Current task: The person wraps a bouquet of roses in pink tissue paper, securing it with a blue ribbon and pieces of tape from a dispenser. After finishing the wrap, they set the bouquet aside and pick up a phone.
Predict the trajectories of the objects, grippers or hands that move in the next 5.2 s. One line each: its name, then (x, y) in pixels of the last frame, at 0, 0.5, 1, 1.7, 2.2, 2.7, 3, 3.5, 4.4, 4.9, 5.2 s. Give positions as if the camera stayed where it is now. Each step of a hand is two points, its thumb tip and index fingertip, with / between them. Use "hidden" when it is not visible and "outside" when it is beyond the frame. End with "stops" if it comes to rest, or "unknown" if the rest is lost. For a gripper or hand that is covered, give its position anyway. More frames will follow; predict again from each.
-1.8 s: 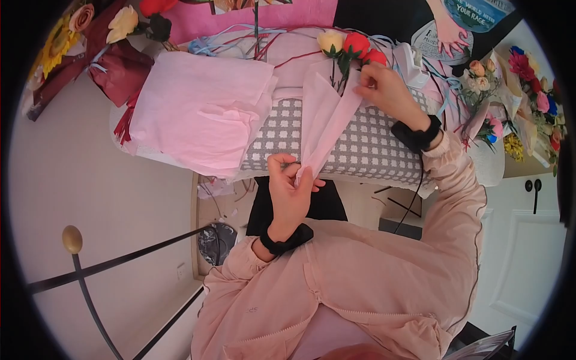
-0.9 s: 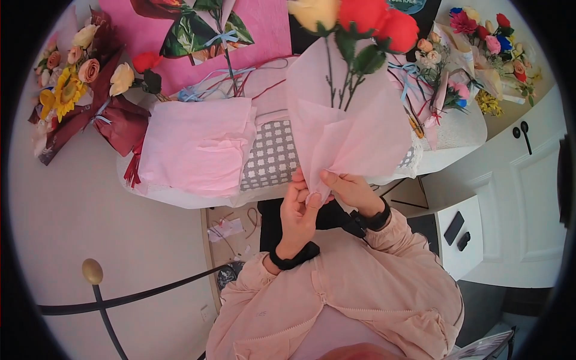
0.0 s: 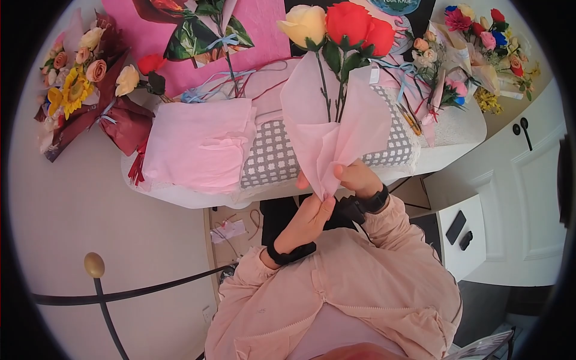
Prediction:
bunch of red and yellow roses: (340, 54) (320, 54) (315, 54) (306, 49) (346, 54) (329, 56) (323, 44) (348, 37) (355, 46) (371, 59) (347, 59)
pink tissue paper sheet: (333, 133) (322, 128) (315, 125) (309, 118) (327, 120) (321, 122) (314, 117) (329, 110) (342, 117) (347, 130) (336, 128)
left hand: (330, 195)/(329, 210) (319, 184)/(323, 196) (304, 182)/(314, 197) (307, 174)/(315, 192) (319, 182)/(325, 202) (316, 187)/(343, 205) (322, 183)/(333, 191) (308, 165)/(309, 169) (304, 165)/(310, 166) (320, 179)/(326, 183) (315, 179)/(324, 184)
right hand: (338, 169)/(306, 171) (353, 136)/(356, 133) (330, 164)/(331, 148) (317, 173)/(309, 169) (322, 187)/(309, 175) (324, 189)/(307, 178) (319, 181)/(310, 177) (311, 168)/(305, 159) (401, 102)/(373, 102) (384, 111)/(372, 105) (387, 120)/(366, 102)

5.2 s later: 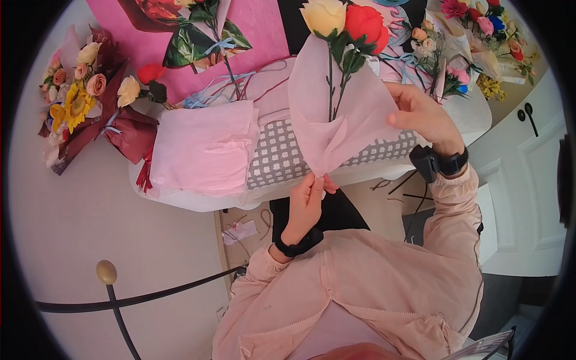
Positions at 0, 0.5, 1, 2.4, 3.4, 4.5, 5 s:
bunch of red and yellow roses: (344, 54) (348, 53) (332, 56) (325, 55) (313, 49) (301, 5) (304, 4)
pink tissue paper sheet: (337, 124) (332, 126) (326, 128) (319, 118) (309, 101) (307, 74) (307, 70)
left hand: (320, 177)/(330, 181) (323, 180)/(333, 183) (316, 176)/(322, 176) (320, 177)/(331, 182) (324, 158)/(336, 164) (309, 127)/(317, 121) (314, 128)/(323, 127)
right hand: (386, 114)/(365, 97) (372, 107)/(359, 107) (370, 113)/(361, 111) (367, 67)/(363, 46) (344, 147)/(339, 141) (315, 126)/(307, 120) (317, 127)/(308, 124)

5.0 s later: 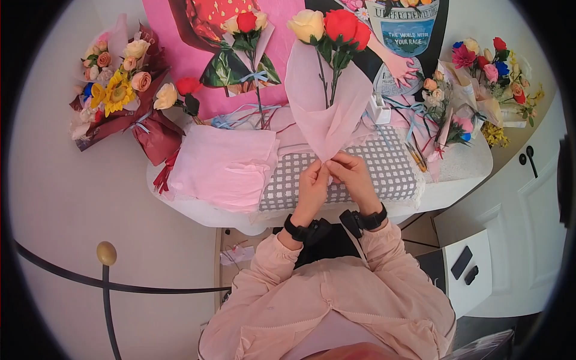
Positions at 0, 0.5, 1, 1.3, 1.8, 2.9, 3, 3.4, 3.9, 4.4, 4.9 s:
bunch of red and yellow roses: (332, 54) (358, 60) (348, 79) (363, 78) (370, 83) (344, 86) (346, 86) (346, 92) (352, 98) (330, 102) (330, 125)
pink tissue paper sheet: (328, 112) (341, 115) (339, 129) (347, 128) (348, 136) (334, 144) (334, 144) (334, 143) (336, 149) (323, 139) (327, 158)
left hand: (327, 163)/(335, 164) (330, 168)/(340, 176) (327, 181)/(342, 190) (330, 182)/(338, 194) (336, 191)/(348, 202) (328, 185)/(332, 187) (329, 187)/(334, 190) (329, 191)/(335, 196) (332, 197)/(338, 204) (333, 177)/(343, 184) (329, 200)/(325, 189)
right hand: (329, 163)/(322, 159) (333, 164)/(329, 164) (335, 178)/(332, 178) (336, 180)/(333, 182) (341, 182)/(335, 176) (368, 132)/(359, 131) (367, 130)/(358, 126) (367, 139)/(359, 106) (373, 115)/(362, 107) (361, 148)/(361, 128) (344, 161)/(354, 127)

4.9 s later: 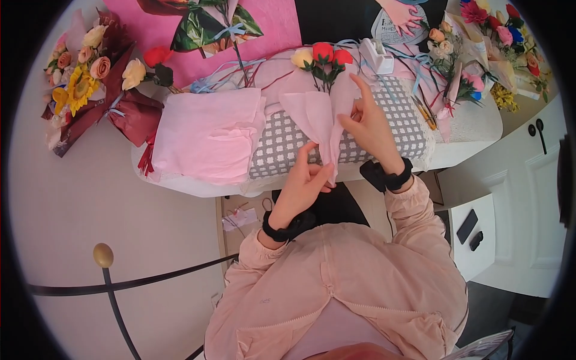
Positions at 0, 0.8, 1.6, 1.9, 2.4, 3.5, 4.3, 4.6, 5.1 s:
bunch of red and yellow roses: (323, 76) (320, 81) (320, 81) (323, 79) (334, 51) (330, 75) (336, 67) stops
pink tissue paper sheet: (322, 115) (327, 125) (302, 134) (306, 135) (316, 116) (322, 123) (335, 113) (334, 124) (334, 114)
left hand: (327, 164)/(322, 150) (288, 141)/(278, 123) (275, 170)/(259, 150) (283, 168)/(280, 144) (294, 150)/(288, 115) (334, 179)/(335, 168) (340, 151)/(339, 139) (319, 175)/(331, 161) (314, 148)/(312, 146)
right hand: (343, 117)/(353, 78) (376, 126)/(375, 111) (329, 120)/(322, 106) (320, 120)/(322, 119) (332, 95)/(332, 94) (342, 124)/(330, 113) (370, 133)/(352, 111) (368, 187)/(352, 149) (366, 150)/(363, 146)

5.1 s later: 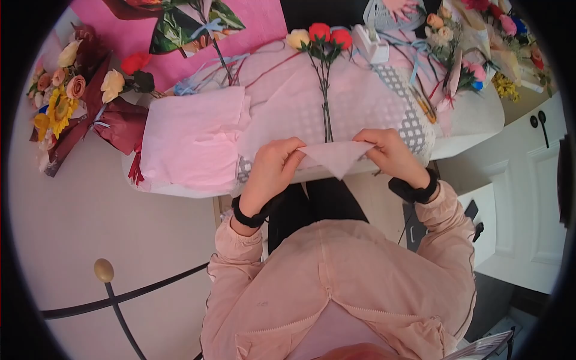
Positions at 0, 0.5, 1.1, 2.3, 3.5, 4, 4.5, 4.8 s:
pink tissue paper sheet: (324, 112) (324, 114) (321, 113) (317, 116) (328, 111) (326, 112) (330, 109) (348, 102)
left hand: (303, 152)/(300, 149) (304, 130)/(298, 123) (333, 148)/(333, 122) (260, 168)/(257, 154) (295, 141)/(299, 134) (312, 154)/(248, 132) (319, 145)/(305, 122) (328, 139)/(324, 129)
right hand: (360, 151)/(357, 146) (345, 124)/(356, 125) (378, 116)/(385, 113) (322, 143)/(325, 126) (320, 146)/(321, 125) (329, 142)/(326, 119) (337, 134)/(331, 129) (341, 137)/(333, 127)

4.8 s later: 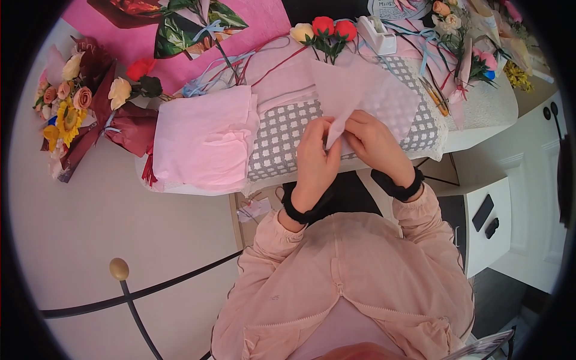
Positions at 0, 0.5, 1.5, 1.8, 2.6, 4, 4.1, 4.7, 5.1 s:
pink tissue paper sheet: (355, 97) (360, 95) (355, 96) (357, 104) (358, 107) stops
left hand: (335, 136)/(331, 125) (341, 133)/(339, 124) (345, 140)/(340, 125) (346, 145)/(338, 125) (346, 145)/(340, 137) (331, 146)/(332, 136) (332, 147)/(333, 138) stops
right hand: (349, 134)/(341, 123) (352, 140)/(343, 126) (374, 103)/(369, 63) (360, 97)/(346, 94) (352, 88)/(350, 90) (342, 84)/(340, 87) (344, 84)/(342, 88) (345, 83)/(341, 87) (353, 86)/(343, 91)

